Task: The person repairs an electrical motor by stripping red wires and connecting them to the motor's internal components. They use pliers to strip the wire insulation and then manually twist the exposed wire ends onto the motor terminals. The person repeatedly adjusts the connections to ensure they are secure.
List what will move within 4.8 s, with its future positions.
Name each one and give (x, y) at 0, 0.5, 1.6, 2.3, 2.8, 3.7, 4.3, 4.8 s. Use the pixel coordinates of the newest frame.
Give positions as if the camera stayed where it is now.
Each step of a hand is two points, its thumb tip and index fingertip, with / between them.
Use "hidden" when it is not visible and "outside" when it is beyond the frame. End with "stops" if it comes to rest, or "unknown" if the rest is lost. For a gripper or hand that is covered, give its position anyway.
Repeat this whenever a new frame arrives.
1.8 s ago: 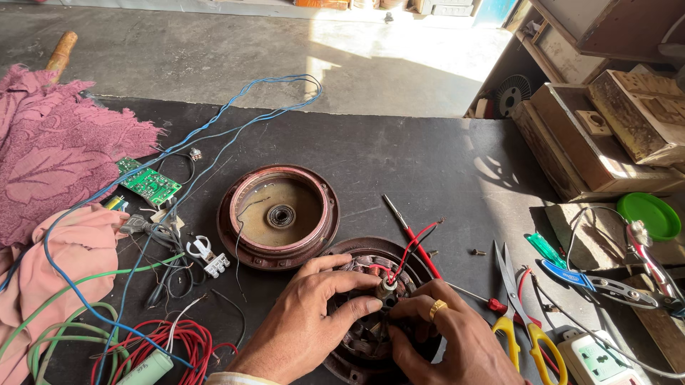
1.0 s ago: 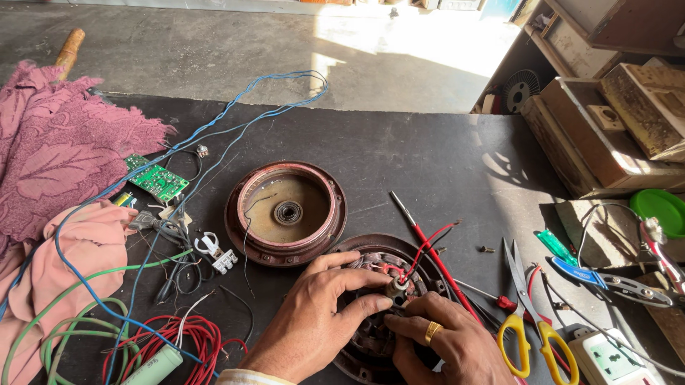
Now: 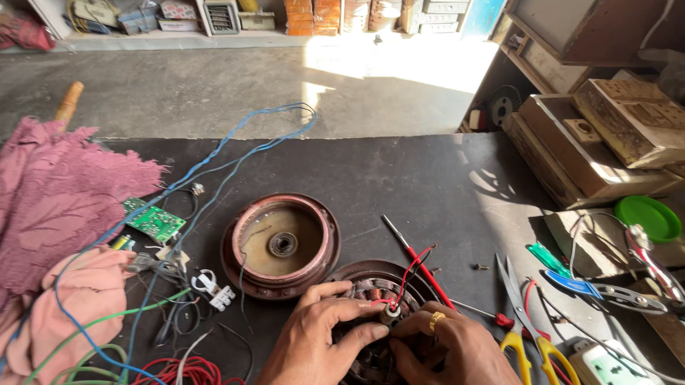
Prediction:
right hand: (398, 354)/(397, 337) (397, 355)/(395, 330) (396, 347)/(391, 319) (391, 342)/(391, 322) (398, 355)/(384, 331) (389, 363)/(389, 328) (394, 345)/(391, 327) (399, 349)/(398, 332)

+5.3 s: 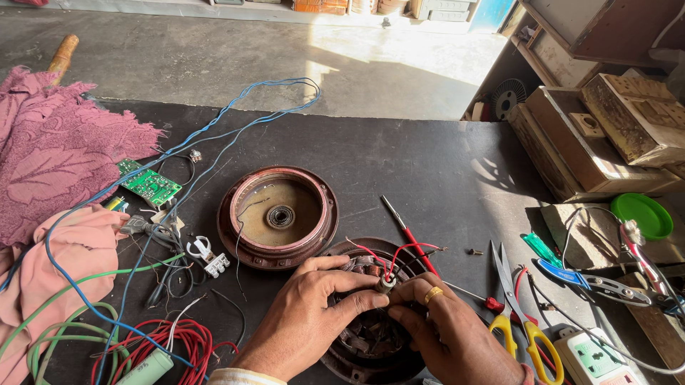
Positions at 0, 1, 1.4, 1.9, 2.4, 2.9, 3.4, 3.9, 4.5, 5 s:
fan motor stator in round housing: (375, 308) (374, 306) (374, 306) (375, 310) (372, 318) (373, 316) (375, 314) (375, 314) (376, 329) (374, 337)
left hand: (386, 300)/(377, 283) (380, 302)/(375, 280) (380, 298)/(373, 282) (376, 304)/(369, 281) (382, 311)/(376, 286) (384, 310)/(379, 286) (383, 306)/(379, 284) (397, 301)/(392, 274) (402, 290)/(405, 276) (411, 298)/(404, 279)
right hand: (398, 321)/(394, 305) (402, 313)/(394, 285) (392, 327)/(387, 300) (398, 322)/(385, 300) (393, 337)/(386, 315) (396, 342)/(387, 314) (395, 342)/(388, 312) (394, 326)/(387, 303) (394, 340)/(387, 321) (393, 336)/(387, 318)

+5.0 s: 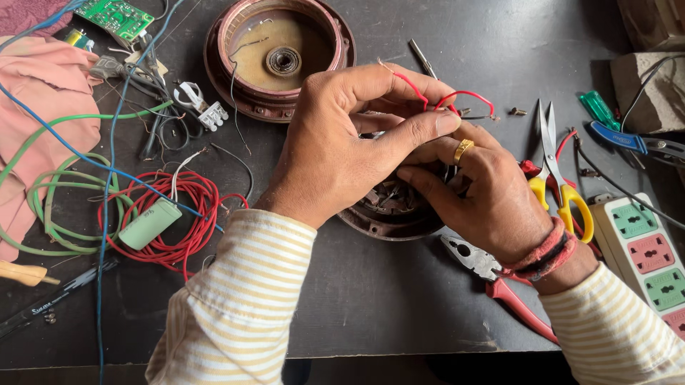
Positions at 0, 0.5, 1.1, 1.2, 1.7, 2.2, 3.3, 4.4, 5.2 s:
fan motor stator in round housing: (394, 176) (395, 180) (398, 158) (400, 156) (402, 151) (402, 155) stops
left hand: (449, 122)/(442, 101) (450, 126)/(436, 107) (445, 111)/(447, 90) (446, 110)/(448, 90) (440, 120)/(444, 98) (436, 102)/(437, 92) (439, 116)/(438, 101) (437, 126)/(443, 106) (442, 127)/(444, 110)
right hand: (412, 181)/(408, 162) (417, 178)/(404, 162) (417, 187)/(410, 161) (417, 183)/(409, 156) (417, 177)/(411, 150) (418, 180)/(414, 169) (410, 184)/(416, 159) (425, 197)/(428, 176) (416, 194)/(424, 171)

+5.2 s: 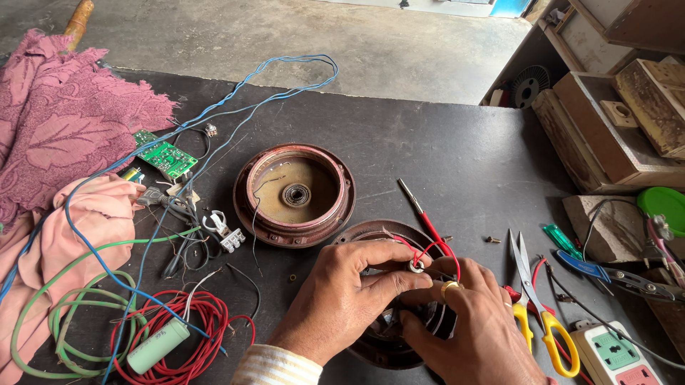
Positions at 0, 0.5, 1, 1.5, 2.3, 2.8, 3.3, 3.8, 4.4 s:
left hand: (423, 281)/(425, 264) (421, 281)/(420, 262) (425, 280)/(423, 260) (421, 279)/(419, 265) (428, 280)/(427, 259) (424, 282)/(428, 262) (418, 280)/(423, 259) (395, 329)/(373, 321) (417, 338)/(393, 324)
right hand: (410, 326)/(416, 301) (408, 321)/(406, 295) (397, 320)/(407, 289) (418, 322)/(416, 297) (398, 317)/(416, 296) (392, 310)/(410, 285) (415, 323)/(408, 302) (413, 320)/(412, 296) (418, 324)/(422, 303)

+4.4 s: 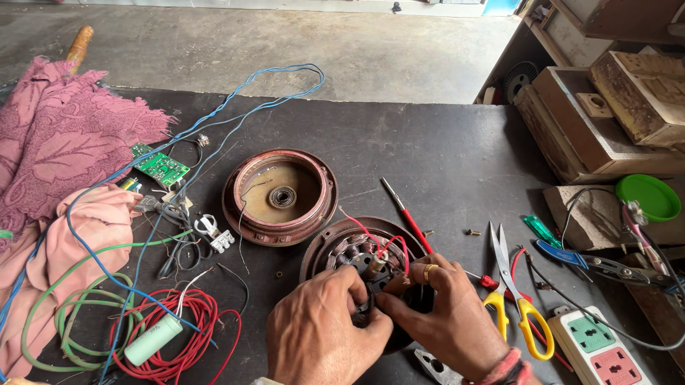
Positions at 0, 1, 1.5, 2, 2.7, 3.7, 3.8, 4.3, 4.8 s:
fan motor stator in round housing: (370, 280) (368, 282) (370, 283) (368, 283) (365, 283) (362, 283) (362, 284) (356, 276) (357, 274)
short red lead wire: (362, 228) (382, 223) (391, 231) (375, 219) (360, 216) (344, 238) (356, 231) (375, 216) (371, 231)
left hand: (378, 316)/(357, 305) (366, 296)/(353, 288) (368, 313)/(357, 296) (366, 301)/(353, 290) (358, 296)/(343, 290) (355, 307)/(337, 267) (357, 306)/(342, 274) (357, 289)/(333, 264) (352, 290)/(336, 285)
right hand: (383, 305)/(388, 287) (375, 295)/(388, 279) (375, 295)/(395, 273) (370, 292)/(390, 275) (385, 297)/(394, 280) (368, 302)/(373, 259) (360, 299)/(364, 266) (362, 275)/(365, 259) (359, 273)/(366, 256)

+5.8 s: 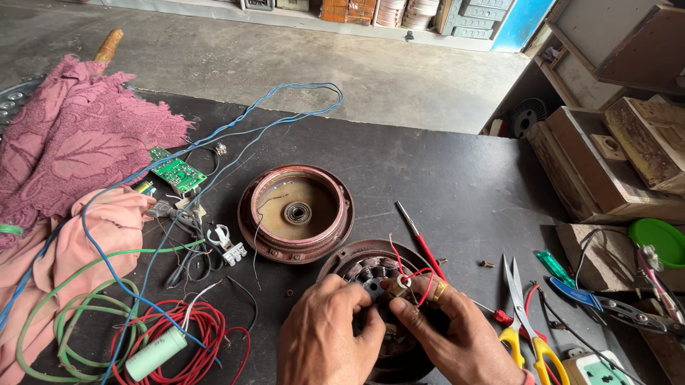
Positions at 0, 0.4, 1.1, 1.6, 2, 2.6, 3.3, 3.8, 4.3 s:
short red lead wire: (396, 255) (399, 271) hidden hidden hidden (354, 325) (357, 330) hidden hidden
left hand: (374, 314)/(362, 305) (372, 324)/(352, 315) (372, 317)/(358, 310) (375, 302)/(355, 301) (374, 314)/(358, 313) (344, 329)/(341, 339) (349, 327)/(339, 342) (361, 355)/(332, 337) (386, 333)/(366, 314)
right hand: (393, 308)/(384, 283) (392, 305)/(382, 290) (390, 310)/(390, 285) (397, 306)/(395, 278) (394, 309)/(396, 283) (395, 304)/(394, 287) (395, 311)/(391, 283) (394, 309)/(397, 282) (418, 308)/(401, 282)

